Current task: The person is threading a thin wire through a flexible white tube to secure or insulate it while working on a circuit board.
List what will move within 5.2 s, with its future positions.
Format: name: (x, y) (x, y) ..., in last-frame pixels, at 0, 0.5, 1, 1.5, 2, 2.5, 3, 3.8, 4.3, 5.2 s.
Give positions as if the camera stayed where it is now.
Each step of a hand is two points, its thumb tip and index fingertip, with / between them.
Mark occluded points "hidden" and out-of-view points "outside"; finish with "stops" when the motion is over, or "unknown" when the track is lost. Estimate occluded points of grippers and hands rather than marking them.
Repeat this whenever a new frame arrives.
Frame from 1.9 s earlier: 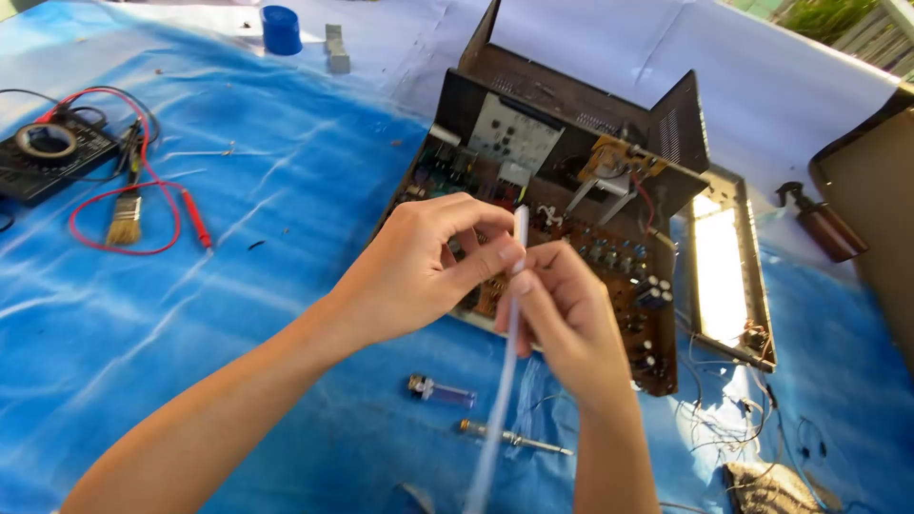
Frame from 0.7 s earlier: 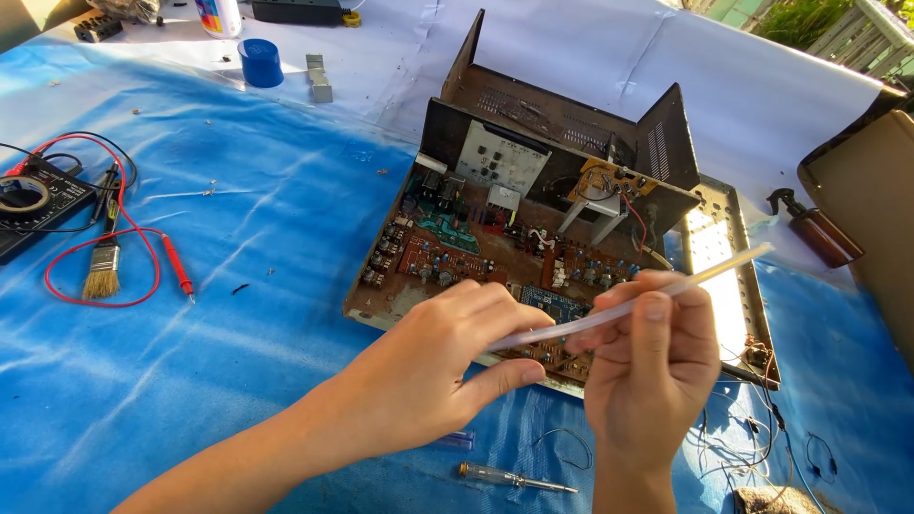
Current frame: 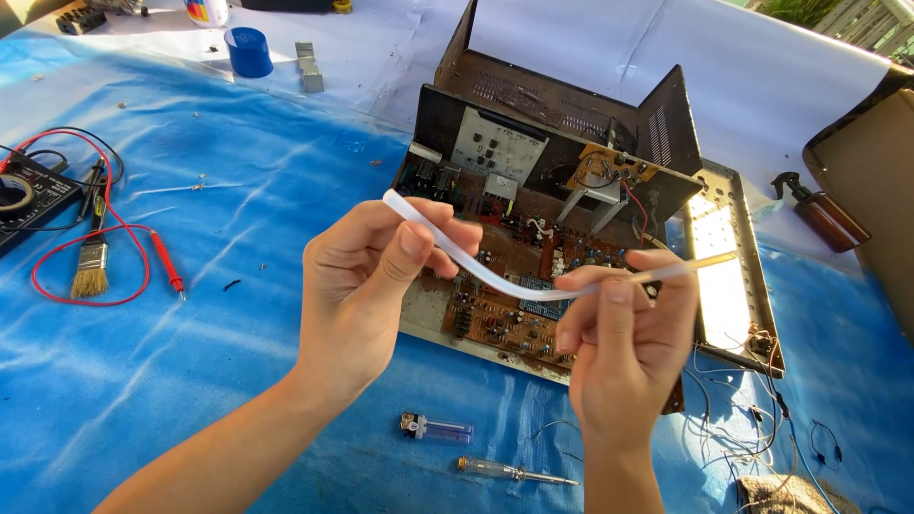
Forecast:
translucent white flexible tube: (536, 294) (544, 346) (519, 362) (518, 374) (511, 372) (511, 371) (509, 359) (506, 351) (557, 282) (438, 309)
left hand: (419, 233)/(450, 216) (501, 296)/(505, 290) (507, 293)/(524, 260) (490, 300)/(532, 277) (499, 303)/(530, 277) (497, 302)/(526, 275) (503, 305)/(518, 303) (508, 299)/(526, 244) (542, 344)/(564, 278) (333, 225)/(350, 277)
right hand: (621, 283)/(627, 267) (601, 288)/(614, 268) (548, 314)/(554, 282) (562, 317)/(571, 265) (540, 319)/(561, 265) (559, 313)/(554, 261) (558, 316)/(549, 262) (566, 306)/(571, 246) (549, 292)/(574, 256) (553, 278)/(549, 263)

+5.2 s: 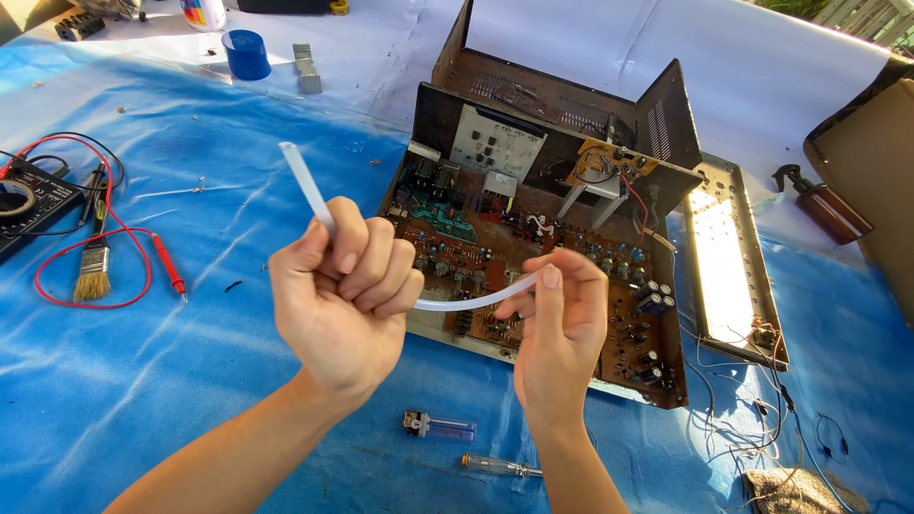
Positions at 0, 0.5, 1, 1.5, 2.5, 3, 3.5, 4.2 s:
translucent white flexible tube: (436, 306) (453, 320) (455, 341) (480, 339) (485, 351) (489, 361) (491, 365) (499, 375)
left hand: (327, 222)/(346, 274) (476, 247)/(483, 205) (500, 278)/(501, 255) (506, 288)/(531, 249) (501, 292)/(533, 266) (497, 296)/(496, 268) (491, 305)/(487, 295) (493, 315)/(484, 303)
right hand: (551, 273)/(547, 259) (517, 291)/(515, 260) (484, 322)/(482, 324) (513, 296)/(503, 289) (542, 283)/(551, 267) (535, 284)/(548, 275) (532, 279)/(544, 271) (528, 281)/(540, 269)

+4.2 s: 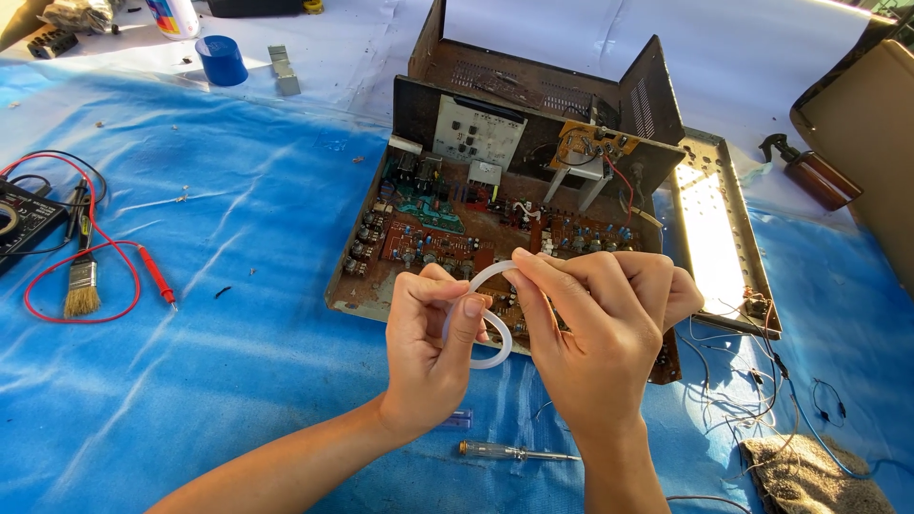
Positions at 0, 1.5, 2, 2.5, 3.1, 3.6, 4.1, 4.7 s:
translucent white flexible tube: (483, 364) (489, 330) (480, 337) (486, 310) (483, 326) (488, 334) (497, 331) (485, 357)
left hand: (474, 304)/(465, 293) (487, 308)/(515, 322) (497, 312)/(507, 304) (492, 291)/(501, 271) (485, 292)/(503, 278) (505, 289)/(508, 286) (506, 284)/(532, 282) (521, 313)/(520, 329)
right hand: (506, 268)/(517, 256) (557, 252)/(570, 243) (549, 258)/(561, 250) (533, 264)/(548, 256) (516, 283)/(528, 268) (517, 301)/(524, 276) (529, 295)/(535, 270) (540, 289)/(542, 277)

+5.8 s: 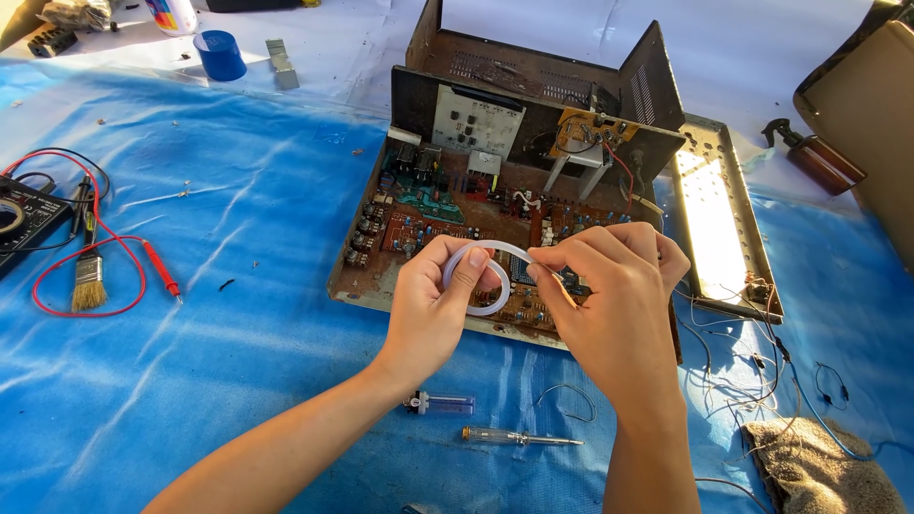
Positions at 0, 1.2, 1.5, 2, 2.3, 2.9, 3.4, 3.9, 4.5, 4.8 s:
translucent white flexible tube: (450, 271) (450, 306) (456, 306) (465, 291) (467, 287) (477, 263) (516, 219) (493, 191) (525, 241) (575, 271)
left hand: (482, 253)/(492, 259) (456, 283)/(457, 300) (468, 283)/(469, 296) (473, 252)/(458, 288) (472, 242)/(459, 286) (460, 225)/(456, 255) (478, 244)/(476, 250) (480, 234)/(478, 230) (493, 313)/(472, 298) (501, 399)/(484, 338)
right hand: (531, 271)/(530, 262) (416, 351)/(421, 345) (418, 348)/(416, 345) (438, 326)/(429, 323) (443, 305)/(439, 327) (457, 271)/(450, 300) (502, 248)/(488, 269) (578, 228)/(544, 234) (553, 282)/(524, 220) (577, 235)/(531, 230)

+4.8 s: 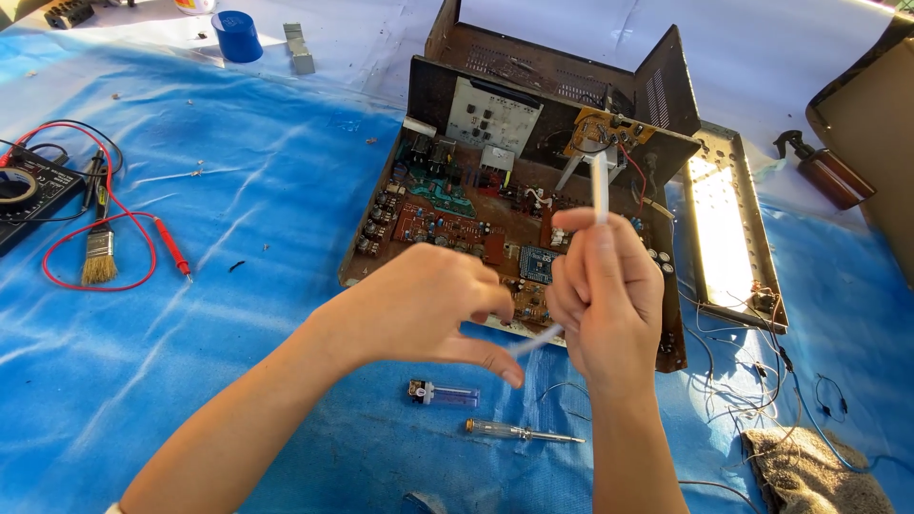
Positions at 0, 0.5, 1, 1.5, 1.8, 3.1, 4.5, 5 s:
translucent white flexible tube: (594, 264) (538, 341) (540, 338) (546, 340) (536, 349) (444, 296) (453, 305) (432, 323)
left hand: (515, 387)/(497, 329) (516, 261)/(525, 240) (496, 238)/(496, 221) (477, 294)/(511, 144) (397, 285)/(507, 133) (292, 278)/(452, 103) (210, 283)/(395, 71) (242, 370)/(442, 116)
right hand: (598, 229)/(553, 223) (540, 260)/(507, 267) (542, 255)/(505, 271) (548, 252)/(510, 265) (521, 268)/(490, 273) (452, 311)/(449, 313) (469, 321)/(463, 322) (444, 340)/(442, 331)

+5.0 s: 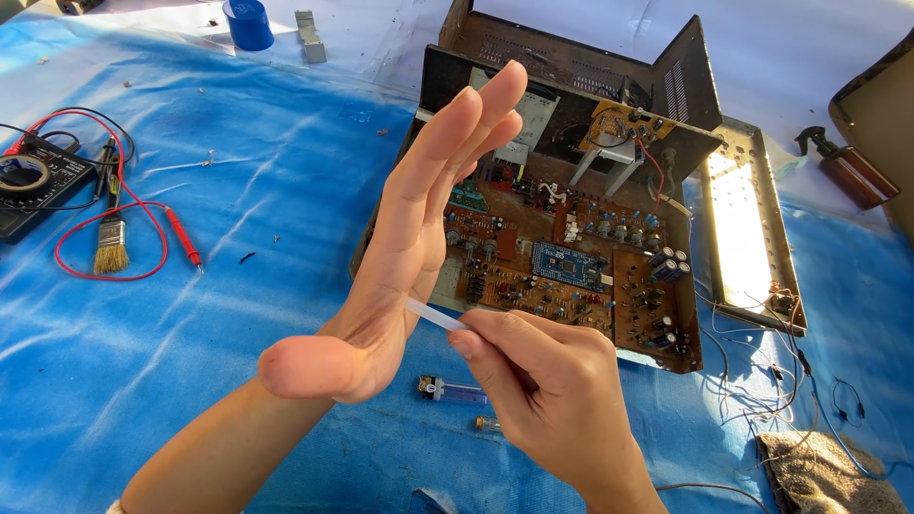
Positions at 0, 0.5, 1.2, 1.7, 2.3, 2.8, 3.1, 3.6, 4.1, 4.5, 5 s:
translucent white flexible tube: (448, 323) (481, 301) (512, 280) (529, 285) (552, 266) (573, 291) (596, 335) (569, 321) (600, 290) (599, 286) (617, 287)
left hand: (261, 378)/(473, 109) (218, 359)/(445, 79) (263, 303)/(438, 104) (257, 285)/(433, 100) (490, 247)/(566, 245) (521, 269)/(515, 256) (511, 287)/(517, 267) (542, 304)/(537, 180) (551, 314)/(569, 258) (536, 271)/(562, 245) (528, 252)/(547, 242)
right hand: (460, 340)/(458, 331) (498, 317)/(483, 317) (477, 292)/(495, 258) (488, 295)/(521, 269) (561, 283)/(542, 276) (564, 311)/(554, 311) (560, 313)/(540, 318) (540, 292)/(532, 288) (540, 298)/(555, 305) (538, 281)/(546, 301) (555, 275)/(562, 295)

